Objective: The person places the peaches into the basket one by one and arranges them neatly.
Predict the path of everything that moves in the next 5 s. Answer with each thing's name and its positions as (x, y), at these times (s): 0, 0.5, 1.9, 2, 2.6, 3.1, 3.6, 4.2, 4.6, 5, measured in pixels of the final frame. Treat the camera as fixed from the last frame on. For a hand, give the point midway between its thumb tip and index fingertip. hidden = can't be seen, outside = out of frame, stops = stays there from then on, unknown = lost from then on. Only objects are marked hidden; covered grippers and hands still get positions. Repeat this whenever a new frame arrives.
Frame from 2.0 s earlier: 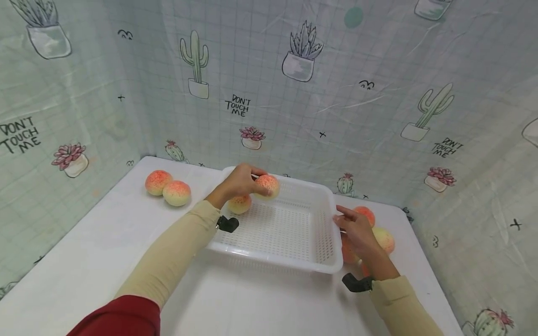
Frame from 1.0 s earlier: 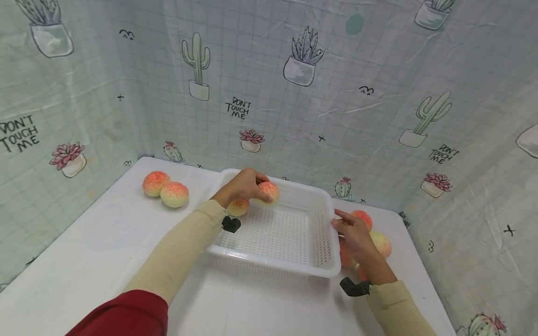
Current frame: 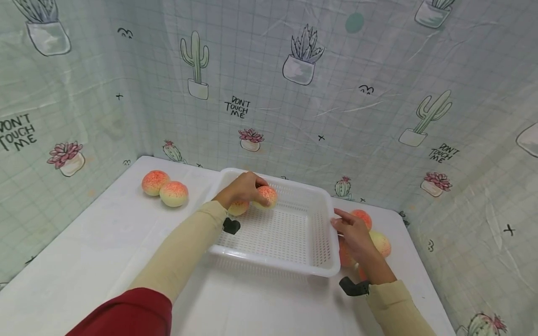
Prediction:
left hand: (268, 197) (268, 198) (264, 206) (264, 207) (265, 204) (263, 197) (247, 185) (202, 179) (172, 181) (168, 186)

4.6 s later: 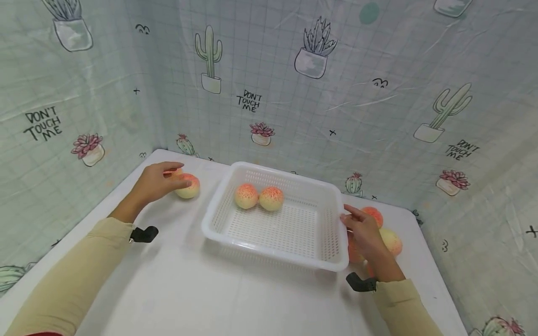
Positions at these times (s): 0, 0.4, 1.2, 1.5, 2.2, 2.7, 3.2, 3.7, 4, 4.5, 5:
pink and yellow peach: (187, 186) (187, 186) (187, 185) (187, 186) (185, 188) (185, 183) (188, 178) (190, 174) (195, 172) (202, 171) (207, 168)
left hand: (185, 174) (181, 178) (186, 181) (185, 183) (183, 184) (183, 181) (186, 176) (189, 173) (193, 171) (199, 169) (206, 167)

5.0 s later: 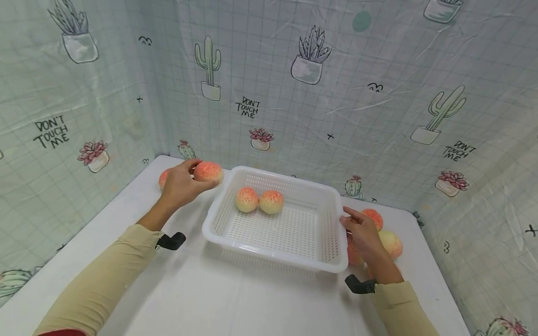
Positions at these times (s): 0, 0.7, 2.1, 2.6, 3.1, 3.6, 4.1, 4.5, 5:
pink and yellow peach: (208, 174) (218, 169) (242, 163) (252, 165) (263, 167) (272, 171) (280, 173) (284, 174) (289, 177)
left hand: (207, 172) (217, 167) (243, 161) (253, 165) (264, 166) (274, 170) (282, 174) (286, 173) (292, 176)

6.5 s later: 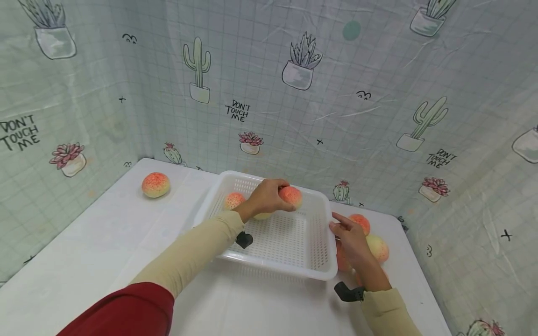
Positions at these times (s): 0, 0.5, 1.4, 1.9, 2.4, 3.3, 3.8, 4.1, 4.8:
pink and yellow peach: (289, 198) (290, 201) (290, 203) (290, 206) (289, 207) (287, 212) (284, 215) stops
left hand: (291, 199) (291, 203) (292, 204) (292, 207) (291, 209) (288, 212) (285, 215) (285, 214) (284, 210)

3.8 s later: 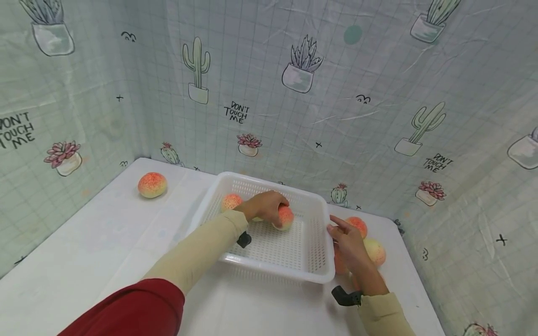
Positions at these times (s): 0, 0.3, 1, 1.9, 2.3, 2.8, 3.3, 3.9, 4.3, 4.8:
left hand: (283, 217) (283, 217) (282, 212) (270, 197) (251, 193) (229, 188) (204, 181) (173, 176) (157, 173) (151, 174)

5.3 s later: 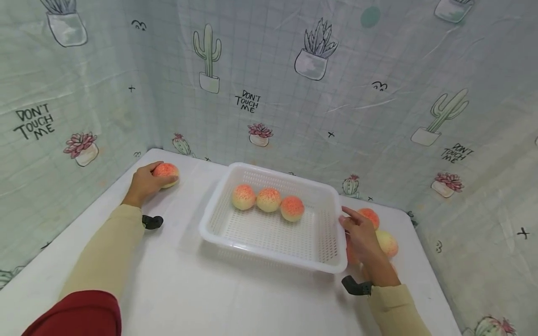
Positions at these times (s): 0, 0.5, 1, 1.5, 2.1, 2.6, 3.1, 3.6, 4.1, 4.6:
pink and yellow peach: (166, 175) (165, 175) (165, 175) (165, 176) (169, 174) (171, 170) (173, 169) (174, 171) (181, 175) (188, 175)
left hand: (164, 170) (165, 170) (164, 170) (164, 171) (169, 168) (172, 166) (175, 166) (177, 168) (183, 169) (190, 171)

